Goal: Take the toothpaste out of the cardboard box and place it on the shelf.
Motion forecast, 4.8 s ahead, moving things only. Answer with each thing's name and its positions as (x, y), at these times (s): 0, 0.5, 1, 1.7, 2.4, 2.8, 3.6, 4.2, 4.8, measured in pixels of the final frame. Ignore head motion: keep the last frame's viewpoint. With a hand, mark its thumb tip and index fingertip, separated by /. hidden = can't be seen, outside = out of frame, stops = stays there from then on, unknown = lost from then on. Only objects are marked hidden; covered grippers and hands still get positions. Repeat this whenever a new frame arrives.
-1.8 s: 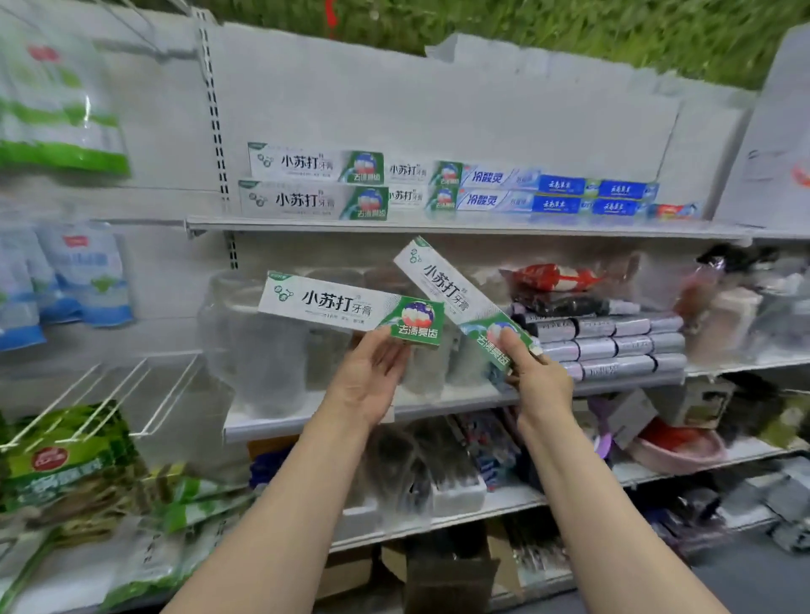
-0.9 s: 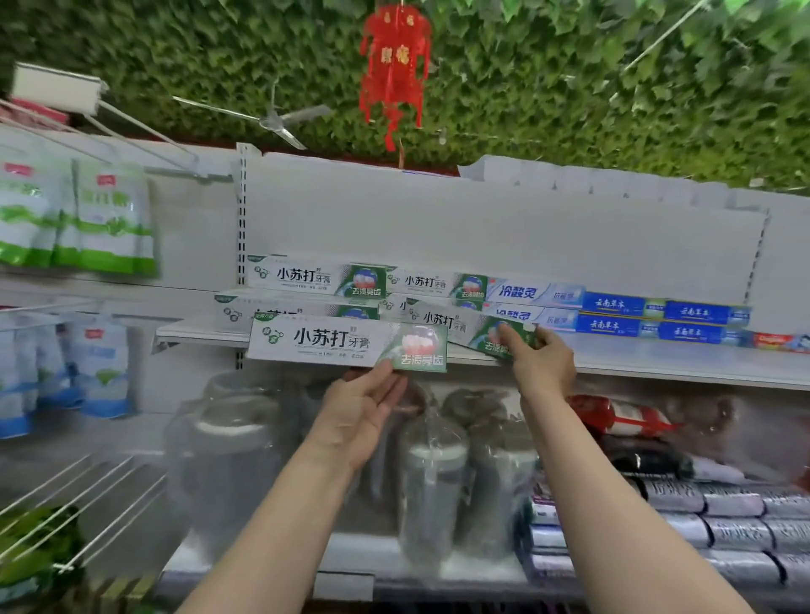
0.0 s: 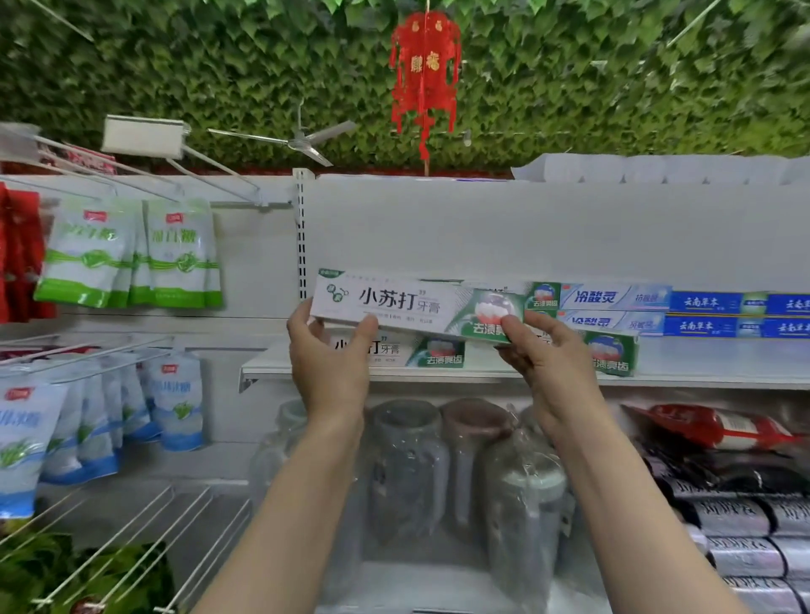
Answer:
white and green toothpaste box: (415, 308) (383, 302) (378, 302) (384, 299) (386, 302) (386, 302) (386, 302) hidden hidden
white and green toothpaste box: (595, 352) (595, 352) (595, 352) (595, 352) (543, 343) (548, 345) (445, 292) (395, 307) (398, 309)
left hand: (368, 314)/(313, 296) (326, 304)/(302, 300) (352, 305)/(353, 320) (370, 286)/(366, 312) (526, 321)/(519, 320) (535, 327)/(522, 323) (386, 279)/(342, 261) (332, 303)/(298, 294) (342, 300)/(340, 301)
right hand: (500, 322)/(516, 313) (446, 302)/(456, 294) (454, 305)/(459, 291) (452, 300)/(457, 294) (604, 343)/(623, 318) (603, 347)/(620, 329) (509, 304)/(525, 277) (449, 307)/(474, 286) (434, 306)/(440, 303)

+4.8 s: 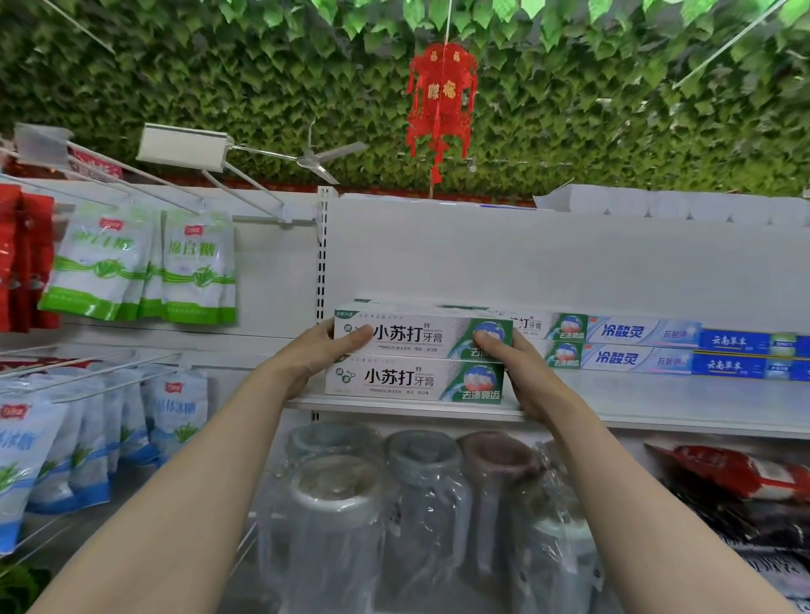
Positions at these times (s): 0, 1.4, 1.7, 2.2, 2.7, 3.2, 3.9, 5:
left hand: (382, 328)/(371, 327) (371, 296)/(350, 290) (392, 326)/(383, 343) (404, 311)/(388, 345) (384, 308)/(344, 290) (384, 329)/(369, 313) (379, 320)/(374, 305) (405, 310)/(387, 324)
right hand: (472, 337)/(474, 333) (494, 310)/(506, 296) (463, 322)/(458, 337) (456, 318)/(454, 335) (452, 314)/(468, 303) (457, 335)/(480, 307) (456, 323)/(470, 298) (447, 324)/(452, 340)

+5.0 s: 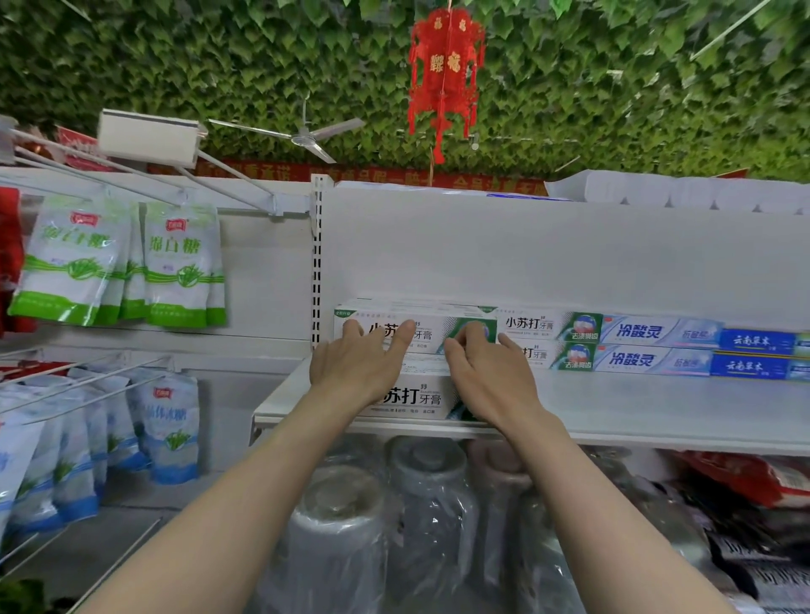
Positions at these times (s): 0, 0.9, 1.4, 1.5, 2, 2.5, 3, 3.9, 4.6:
left hand: (408, 321)/(389, 332) (422, 311)/(387, 330) (408, 392)/(403, 386) (400, 436)/(402, 437) outside outside outside outside outside
right hand: (456, 336)/(460, 352) (460, 321)/(467, 332) (475, 401)/(483, 397) (474, 440)/(480, 431) outside outside outside outside outside

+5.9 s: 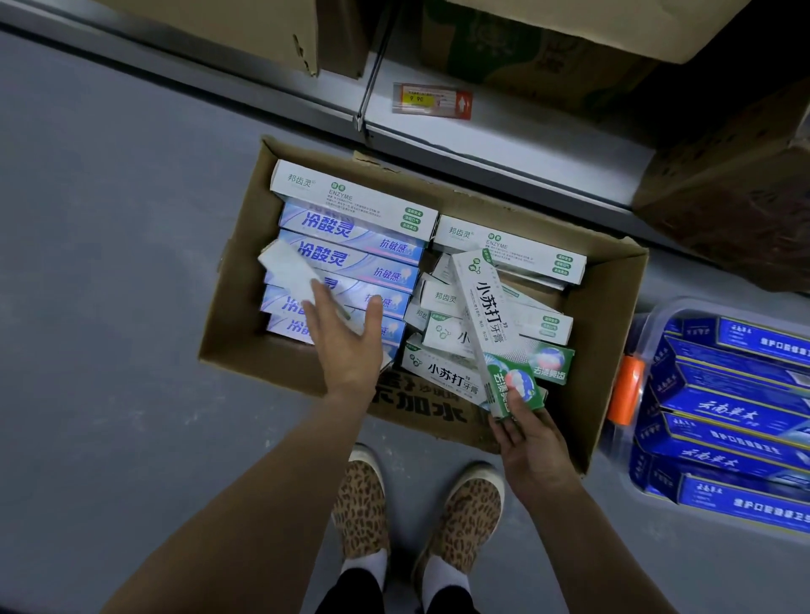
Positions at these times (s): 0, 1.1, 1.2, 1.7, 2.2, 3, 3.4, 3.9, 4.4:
white and green toothpaste box: (310, 291) (359, 330) (367, 332) hidden hidden hidden hidden hidden hidden
white and green toothpaste box: (495, 329) (510, 346) (533, 349) hidden hidden hidden hidden hidden hidden
left hand: (376, 296)/(315, 281) (392, 339)/(355, 347) (405, 334)/(367, 345) unknown
right hand: (508, 398)/(506, 385) (539, 401)/(527, 401) (574, 421)/(555, 412) unknown

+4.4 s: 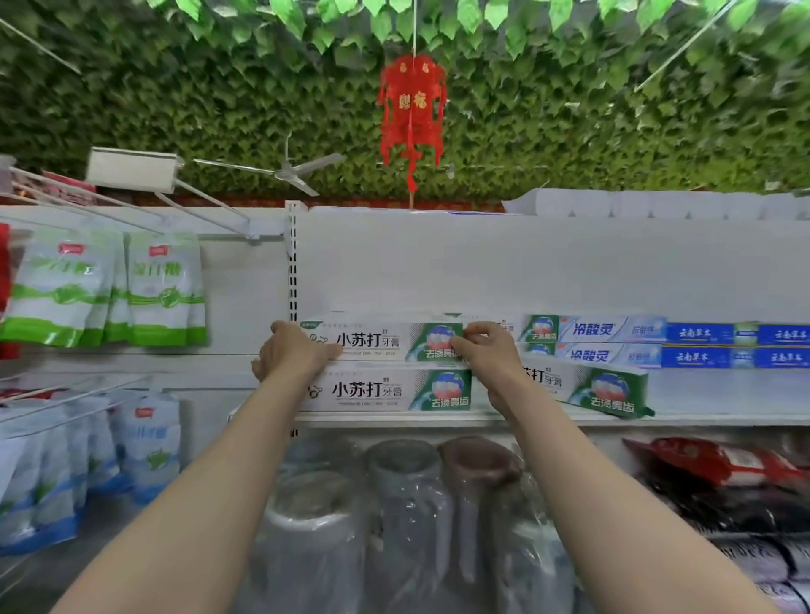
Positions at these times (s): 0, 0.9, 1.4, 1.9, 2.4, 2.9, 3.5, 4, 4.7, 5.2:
white and green toothpaste box: (570, 384) (570, 384) (587, 386) (584, 383) (589, 320) (411, 327) (364, 345) (367, 344) (367, 344) hidden
left hand: (339, 345)/(287, 338) (438, 301)/(397, 279) (544, 360)/(514, 352) (552, 369)/(522, 365) (491, 310)/(446, 305) (357, 319)/(314, 310) (306, 358)/(277, 340) (302, 380)/(264, 372) outside outside
right hand: (450, 342)/(462, 334) (487, 319)/(490, 317) (621, 352)/(656, 342) (620, 382)/(638, 365) (667, 329)/(692, 314) (493, 328)/(502, 308) (445, 332)/(441, 317) (462, 385)/(476, 372) outside outside

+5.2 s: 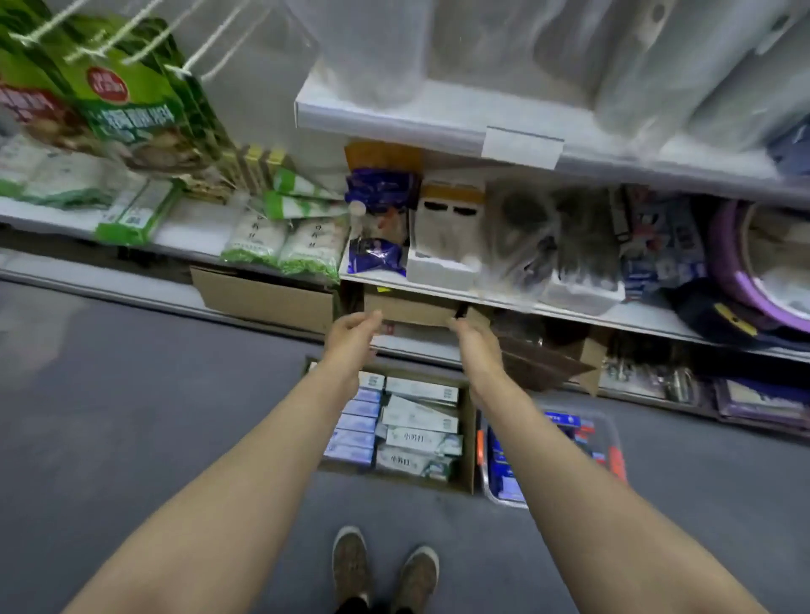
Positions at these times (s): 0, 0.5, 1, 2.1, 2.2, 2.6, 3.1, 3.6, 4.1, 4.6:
white and green toothpaste box: (420, 419) (420, 419) (417, 420) (413, 406) (412, 402) (426, 386) (423, 389) (423, 391) (420, 395) (457, 357)
white and green toothpaste box: (364, 379) (364, 379) (364, 379) (364, 379) (364, 379) (351, 377) (345, 388) (344, 387) (349, 399) (376, 372)
left hand: (382, 316)/(378, 320) (384, 406)/(379, 410) (386, 407)/(378, 411) (375, 397)/(373, 395) (374, 390)/(374, 390) (362, 373)/(356, 388) (342, 398)/(349, 403) (353, 373)/(350, 394) (363, 394)/(359, 407) (395, 359)/(396, 375)
right hand: (450, 320)/(451, 322) (438, 414)/(438, 418) (439, 415)/(457, 417) (442, 415)/(449, 412) (440, 415)/(443, 408) (446, 412)/(448, 408) (442, 417)/(443, 411) (440, 420)/(441, 416) (435, 426)/(435, 426) (475, 403)/(473, 399)

